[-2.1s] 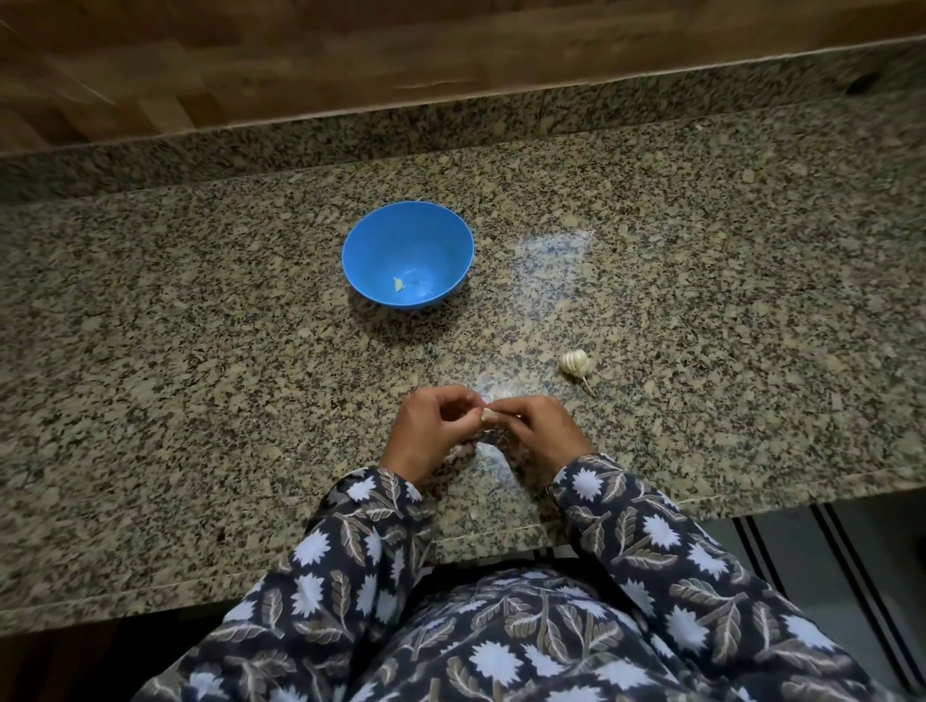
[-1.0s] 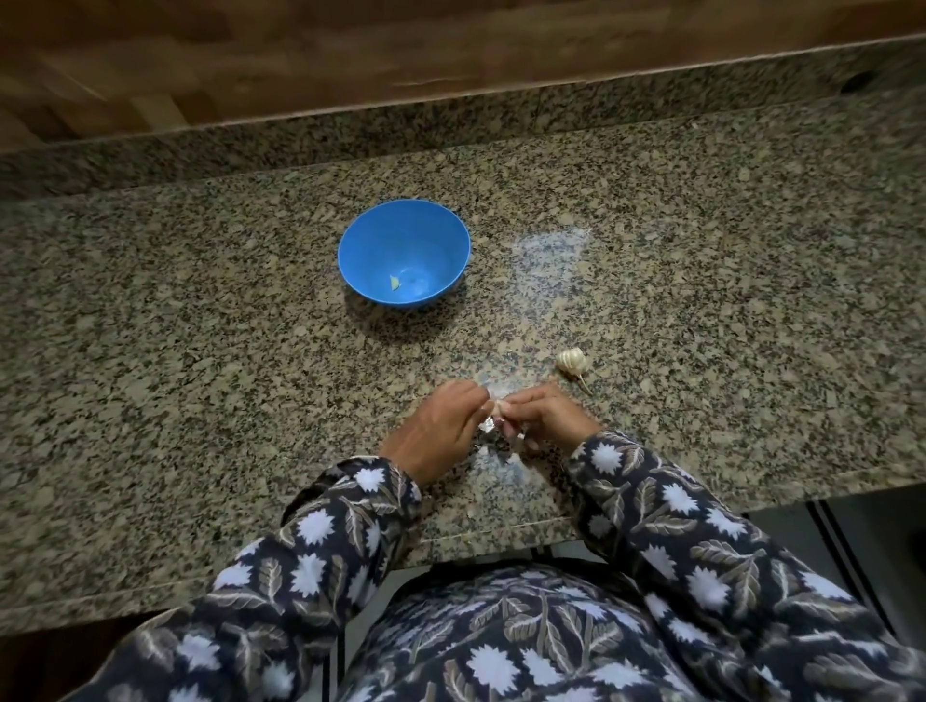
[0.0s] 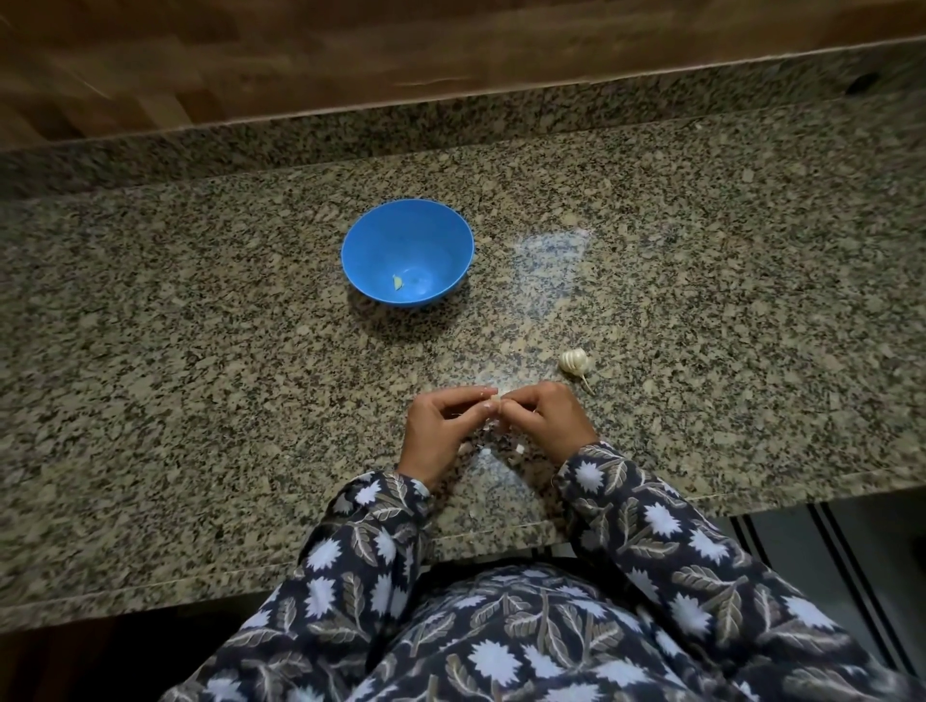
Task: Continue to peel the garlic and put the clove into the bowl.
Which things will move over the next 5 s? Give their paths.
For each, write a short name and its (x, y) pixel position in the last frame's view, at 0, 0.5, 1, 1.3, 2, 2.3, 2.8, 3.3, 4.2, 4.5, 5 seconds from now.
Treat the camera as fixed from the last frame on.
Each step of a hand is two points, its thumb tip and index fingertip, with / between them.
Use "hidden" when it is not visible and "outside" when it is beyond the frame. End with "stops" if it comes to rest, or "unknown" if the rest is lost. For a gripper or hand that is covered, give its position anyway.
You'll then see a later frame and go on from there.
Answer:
garlic clove: (495, 401) (485, 397) (495, 399) (495, 394) (489, 399) (490, 400) (489, 398) (491, 401) (489, 384) (488, 377) (495, 378)
left hand: (494, 406)/(492, 385) (487, 402)/(480, 384) (492, 403)/(492, 387) (491, 398)/(492, 376) (479, 405)/(484, 390) (484, 402)/(483, 386) (486, 403)/(483, 385) (489, 406)/(485, 390) (484, 384)/(482, 370) (484, 377)/(482, 364) (489, 378)/(487, 365)
right hand: (491, 402)/(492, 425) (497, 389)/(493, 379) (496, 399)/(493, 394) (503, 393)/(497, 399) (497, 403)/(494, 395) (500, 403)/(493, 394) (491, 399)/(490, 388) (494, 400)/(493, 390) (491, 380)/(485, 372) stops

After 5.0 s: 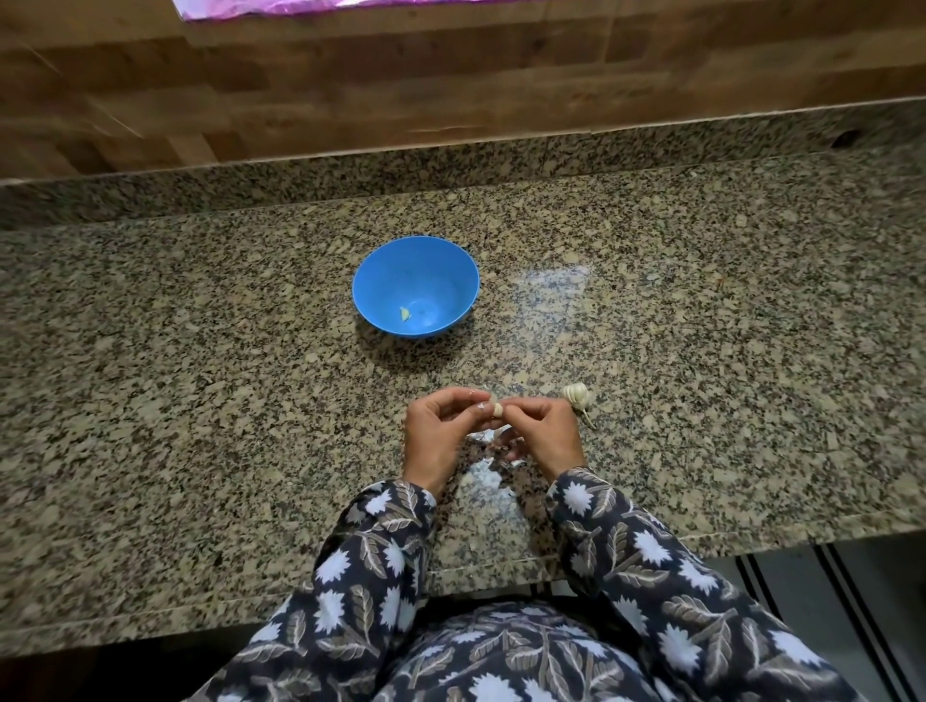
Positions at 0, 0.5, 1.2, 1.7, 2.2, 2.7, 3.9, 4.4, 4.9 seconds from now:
garlic clove: (498, 410) (492, 408) (494, 411) (498, 414) (498, 416) (493, 426) (374, 437) stops
left hand: (492, 409)/(490, 397) (488, 412)/(483, 400) (493, 416)/(488, 400) (496, 418)/(489, 403) (491, 422)/(488, 400) (490, 425)/(489, 411) (542, 413)/(532, 381) (447, 536)/(473, 504) (539, 477)/(552, 458)
right hand: (498, 410)/(488, 408) (495, 412)/(494, 400) (495, 411)/(494, 403) (503, 418)/(496, 410) (514, 403)/(506, 419) (492, 432)/(494, 422) (604, 460)/(588, 455) (540, 453)/(529, 451) (509, 450)/(499, 448)

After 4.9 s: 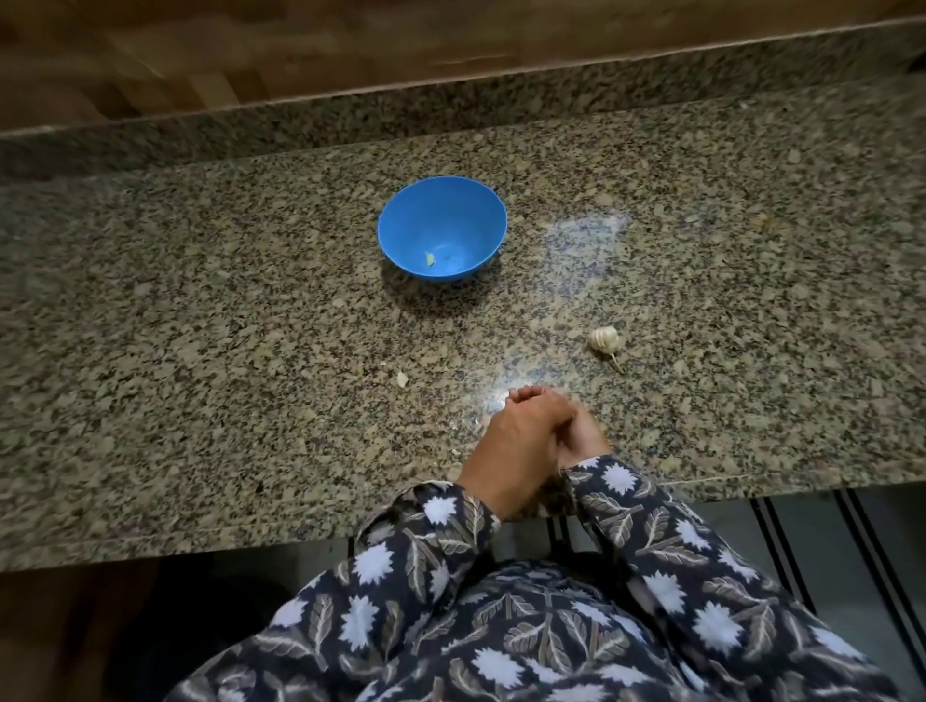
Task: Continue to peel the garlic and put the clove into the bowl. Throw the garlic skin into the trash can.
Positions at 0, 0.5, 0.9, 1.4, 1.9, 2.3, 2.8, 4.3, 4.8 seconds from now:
garlic skin scraps: (554, 417) (566, 418) (658, 431) (586, 420) (458, 420) (422, 439) (129, 685) hidden hidden
left hand: (566, 414)/(580, 397) (511, 406)/(529, 378) (570, 469)/(550, 380) (475, 484)/(495, 472) (447, 416)/(460, 389) (408, 420)/(403, 412) outside (151, 673)/(139, 670) outside
right hand: (535, 391)/(525, 388) (561, 391)/(551, 388) (660, 404)/(646, 396) (587, 394)/(581, 393) (452, 393)/(435, 399) (411, 417)/(390, 422) (124, 658)/(117, 675) (152, 646)/(155, 675) (86, 697)/(87, 697)

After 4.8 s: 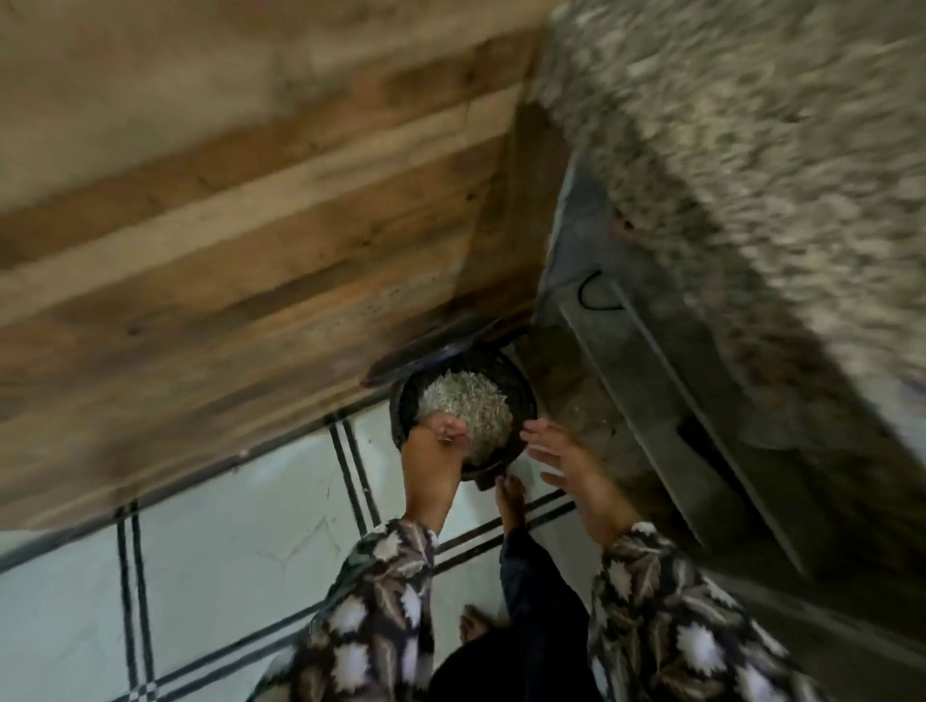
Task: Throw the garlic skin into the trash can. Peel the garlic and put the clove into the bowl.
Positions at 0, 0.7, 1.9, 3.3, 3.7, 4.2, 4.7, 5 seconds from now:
left hand: (461, 437)/(467, 432) outside unknown

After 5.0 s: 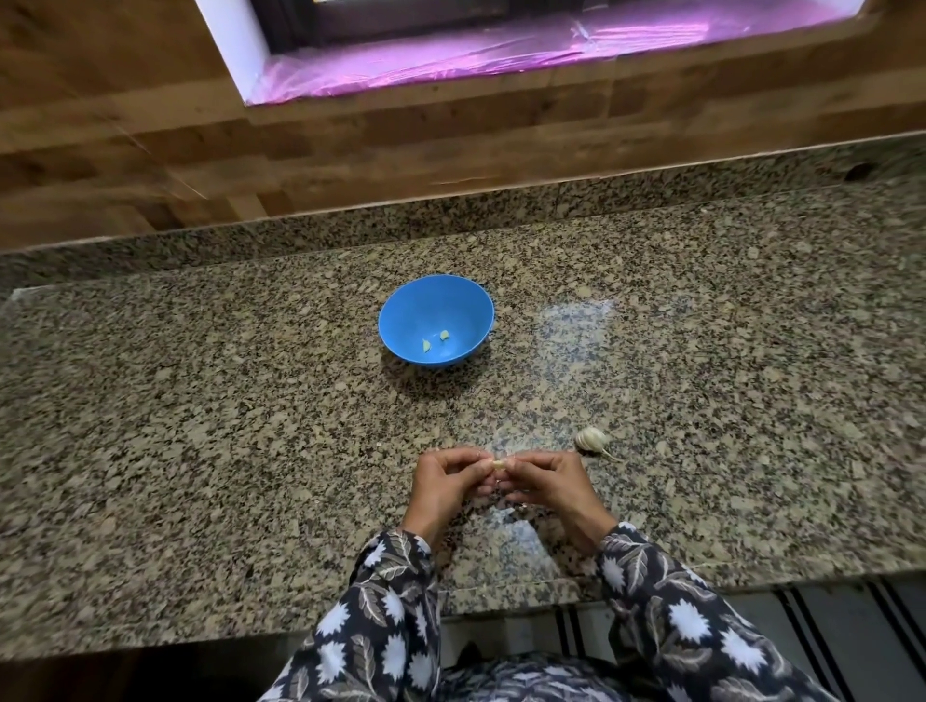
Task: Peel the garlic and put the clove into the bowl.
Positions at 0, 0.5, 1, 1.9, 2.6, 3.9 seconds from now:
left hand: (489, 468)/(493, 461) (489, 462)/(492, 458) (488, 459)/(492, 453) (482, 447)/(485, 442) (487, 459)/(491, 454) (479, 462)/(485, 459)

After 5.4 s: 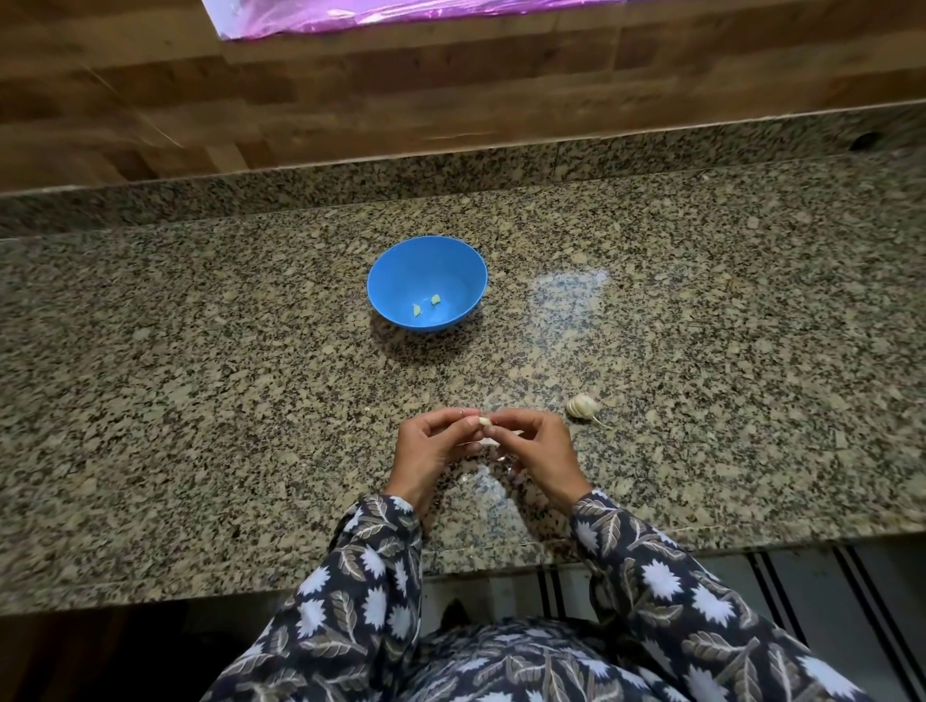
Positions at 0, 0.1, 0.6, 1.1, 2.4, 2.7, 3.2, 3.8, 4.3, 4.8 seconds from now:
garlic clove: (485, 423) (484, 421) (488, 422) (490, 421) (490, 425) (482, 421) (478, 426) (480, 421) (408, 426) (403, 427)
left hand: (476, 424)/(479, 415) (478, 425)/(481, 414) (484, 427)/(486, 415) (484, 427)/(486, 414) (489, 430)/(489, 419) (486, 430)/(486, 412) (479, 430)/(479, 410) (474, 428)/(469, 406) (401, 430)/(401, 415) (549, 425)/(535, 381)
right hand: (484, 431)/(481, 420) (488, 428)/(483, 418) (485, 420)/(479, 415) (494, 420)/(485, 419) (496, 421)/(487, 416) (484, 425)/(482, 417) (482, 425)/(481, 420) (489, 421)/(483, 420) (526, 417)/(522, 431) (591, 445)/(585, 450)

